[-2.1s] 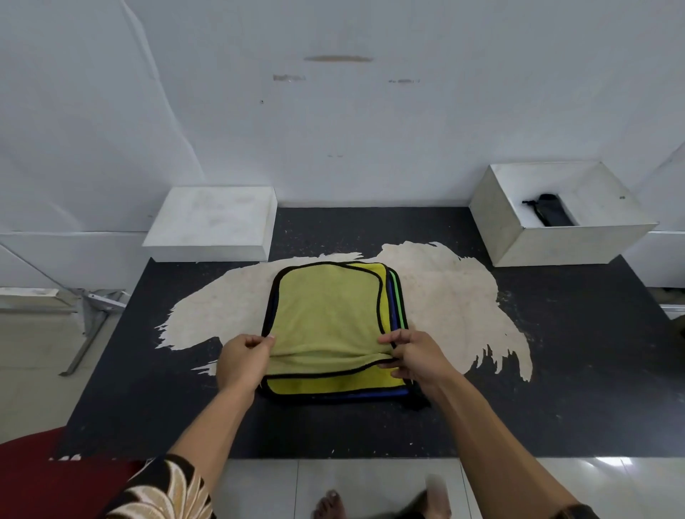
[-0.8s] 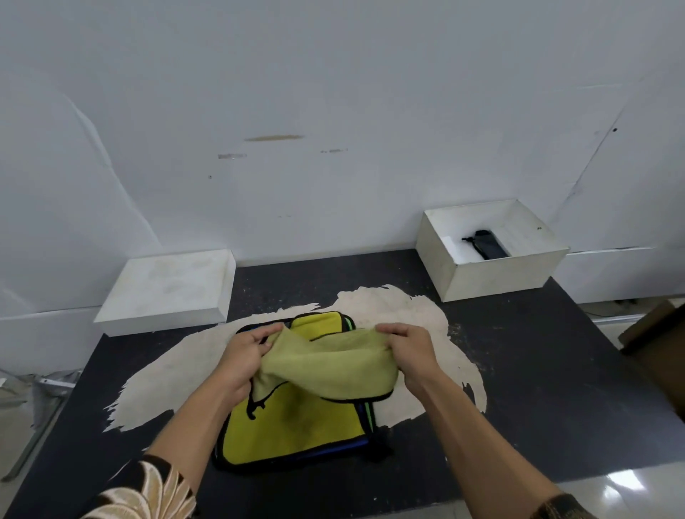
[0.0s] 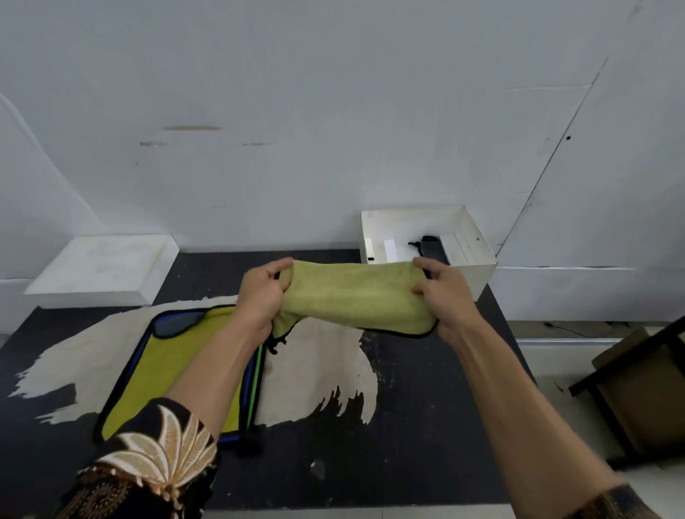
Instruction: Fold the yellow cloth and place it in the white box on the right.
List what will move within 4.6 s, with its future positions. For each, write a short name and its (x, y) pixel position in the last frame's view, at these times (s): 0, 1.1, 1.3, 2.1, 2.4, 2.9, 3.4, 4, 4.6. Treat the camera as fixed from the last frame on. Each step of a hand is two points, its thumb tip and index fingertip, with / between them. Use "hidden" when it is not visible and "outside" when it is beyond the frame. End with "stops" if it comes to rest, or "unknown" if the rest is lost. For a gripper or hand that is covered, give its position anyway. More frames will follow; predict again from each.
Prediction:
pale yellow-green cloth with grey back: (353, 294) (362, 393) (364, 391) (364, 391) (364, 391) (365, 386) (363, 393) (361, 374) (363, 364)
left hand: (284, 283)/(291, 261) (311, 411)/(304, 386) (332, 430)/(326, 381) (336, 483)/(335, 463) (319, 481)/(333, 455) (322, 456)/(328, 458) (303, 472)/(316, 465) (306, 388)/(311, 385) (308, 339)/(310, 339)
right hand: (417, 290)/(413, 260) (426, 422)/(425, 394) (396, 422)/(389, 378) (381, 471)/(386, 448) (387, 474)/(388, 457) (410, 475)/(401, 463) (426, 469)/(419, 466) (416, 387)/(417, 384) (421, 341)/(417, 339)

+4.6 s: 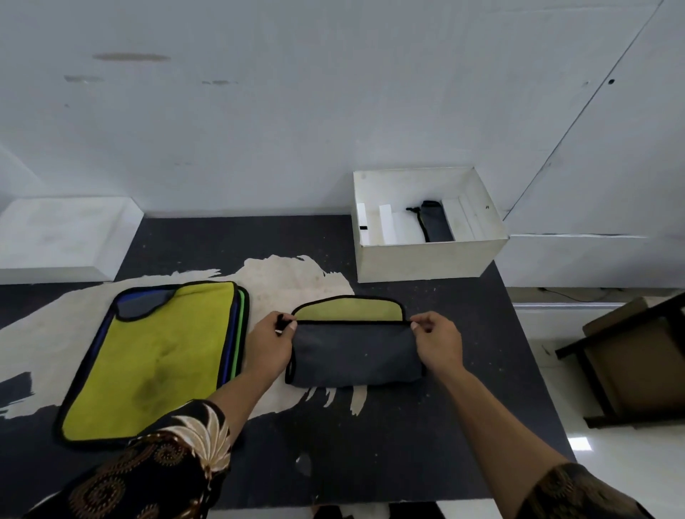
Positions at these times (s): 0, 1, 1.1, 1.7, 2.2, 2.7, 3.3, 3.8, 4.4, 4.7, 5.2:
pale yellow-green cloth with grey back: (352, 345) (349, 332) (348, 332) (349, 333) (348, 337) (350, 340) (366, 369) (358, 375) (368, 374) (386, 380) (391, 393)
left hand: (291, 320)/(293, 320) (298, 320)/(268, 299) (305, 339)/(267, 314) (295, 368)/(281, 337) (296, 361)/(274, 344) (306, 359)/(292, 369) (302, 383)/(302, 389) (305, 406)/(297, 404) (307, 390)/(291, 383) (356, 396)/(352, 360) (437, 339)/(415, 361)
right hand: (417, 322)/(413, 319) (401, 310)/(417, 297) (402, 333)/(423, 318) (411, 362)/(418, 333) (411, 348)/(425, 340) (398, 349)/(415, 359) (424, 392)/(429, 389) (410, 351)/(419, 355) (435, 387)/(443, 394) (446, 394)/(452, 390) (429, 382)/(421, 362)

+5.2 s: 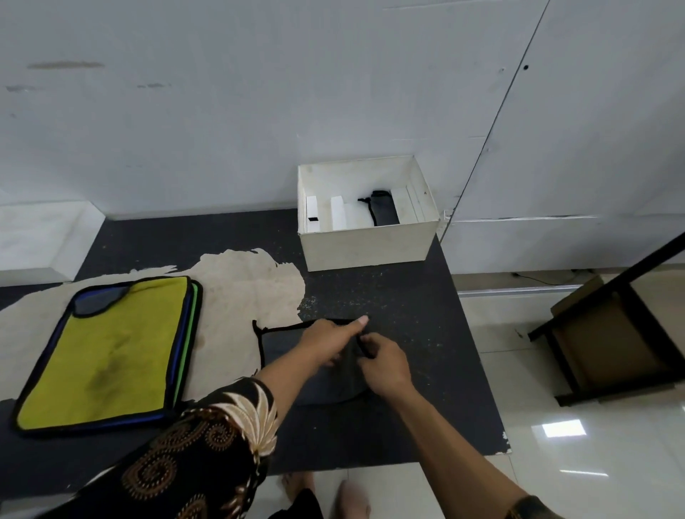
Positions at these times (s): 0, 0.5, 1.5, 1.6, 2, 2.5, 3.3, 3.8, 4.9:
pale yellow-green cloth with grey back: (326, 371) (322, 371) (291, 348) (290, 347) (288, 355) (292, 364) (291, 363) (291, 363) (296, 377)
left hand: (366, 317)/(350, 341) (341, 340)/(339, 341) (275, 365)/(262, 342) (275, 364)/(259, 340) (265, 366)/(264, 353) (259, 390)/(258, 391) (279, 393)/(272, 342) (281, 396)/(281, 346) (306, 336)/(299, 329)
right hand: (363, 359)/(357, 341) (335, 372)/(345, 357) (288, 385)/(293, 372) (283, 394)/(290, 371) (311, 399)/(310, 386) (321, 400)/(321, 390) (310, 372)/(321, 338) (306, 371)/(305, 329) (318, 384)/(326, 367)

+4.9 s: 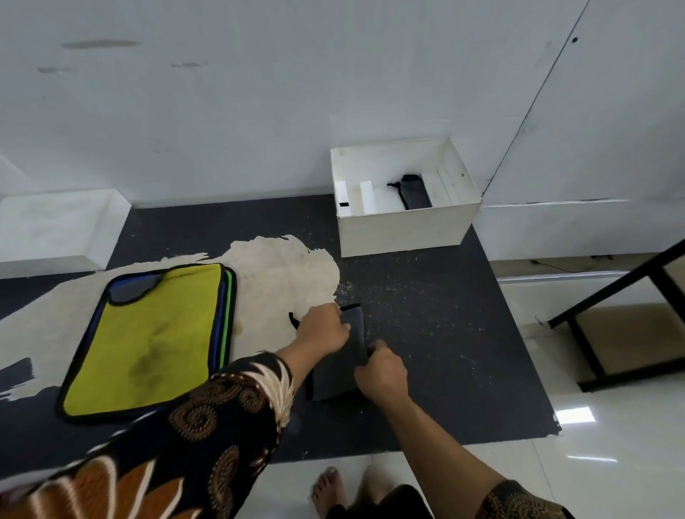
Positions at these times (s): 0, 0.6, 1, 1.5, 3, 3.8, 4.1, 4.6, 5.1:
pale yellow-green cloth with grey back: (339, 362) (348, 365) (348, 364) (337, 359) (316, 340) (340, 277) (365, 229) (425, 196) (417, 174)
left hand: (348, 321)/(339, 314) (363, 311)/(344, 307) (365, 324)/(334, 295) (338, 309)/(331, 310) (308, 352)/(291, 342) (324, 280)/(317, 270) (340, 237)/(339, 227) (401, 209)/(396, 220) (408, 162)/(404, 174)
right hand: (363, 368)/(368, 352) (357, 363)/(361, 346) (352, 361)/(356, 342) (360, 371)/(364, 358) (320, 369)/(331, 354) (333, 285)/(336, 276) (343, 231)/(349, 234) (406, 197)/(413, 192) (416, 140)/(418, 133)

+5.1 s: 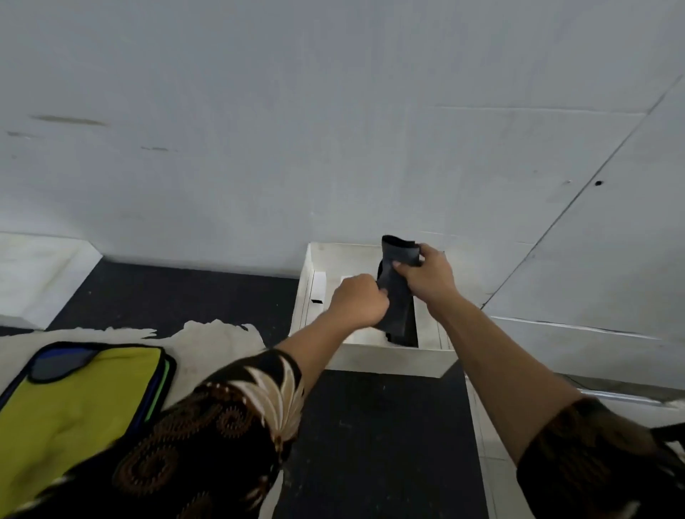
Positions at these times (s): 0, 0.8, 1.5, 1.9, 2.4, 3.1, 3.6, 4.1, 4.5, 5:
pale yellow-green cloth with grey back: (398, 291) (369, 327) (369, 328) (378, 295) stops
bright yellow stained cloth: (70, 407) (70, 407) (70, 407) (70, 407) (70, 407) (70, 407) (70, 407) (70, 432) (70, 424) (68, 403)
left hand: (380, 289)/(375, 301) (358, 313)/(355, 310) (343, 319)/(338, 303) (281, 342)/(271, 310) (113, 428)/(115, 379) outside outside outside outside outside
right hand: (396, 263)/(401, 254) (375, 300)/(377, 281) (357, 309)/(369, 292) (317, 322)/(333, 291) (165, 436)/(200, 395) outside/(85, 494) outside/(85, 508) outside/(80, 501) outside/(68, 505) (54, 466)/(54, 477)

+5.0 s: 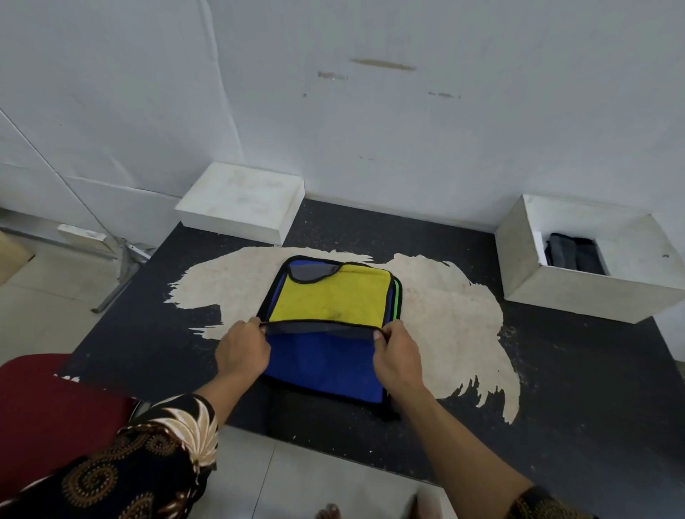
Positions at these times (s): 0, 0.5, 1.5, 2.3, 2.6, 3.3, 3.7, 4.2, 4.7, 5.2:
bright yellow stained cloth: (330, 299) (334, 297) (335, 307) (371, 267) (430, 283) (485, 366) (485, 366) (484, 382) (485, 385) (488, 387)
left hand: (259, 330)/(257, 330) (264, 311)/(271, 303) (266, 298)/(283, 308) (306, 244)/(326, 231) (370, 253)/(384, 241) (445, 363)/(425, 338) (422, 399)/(429, 383) (419, 415)/(429, 393) (427, 427)/(436, 417) (439, 438)/(438, 417)
right hand: (378, 330)/(380, 338) (374, 320)/(376, 327) (370, 322)/(371, 326) (434, 270)/(429, 250) (510, 295)/(504, 276) (555, 392)/(568, 385) (573, 427)/(562, 411) (577, 446)/(571, 435) (576, 452)/(569, 443) (585, 461)/(573, 450)

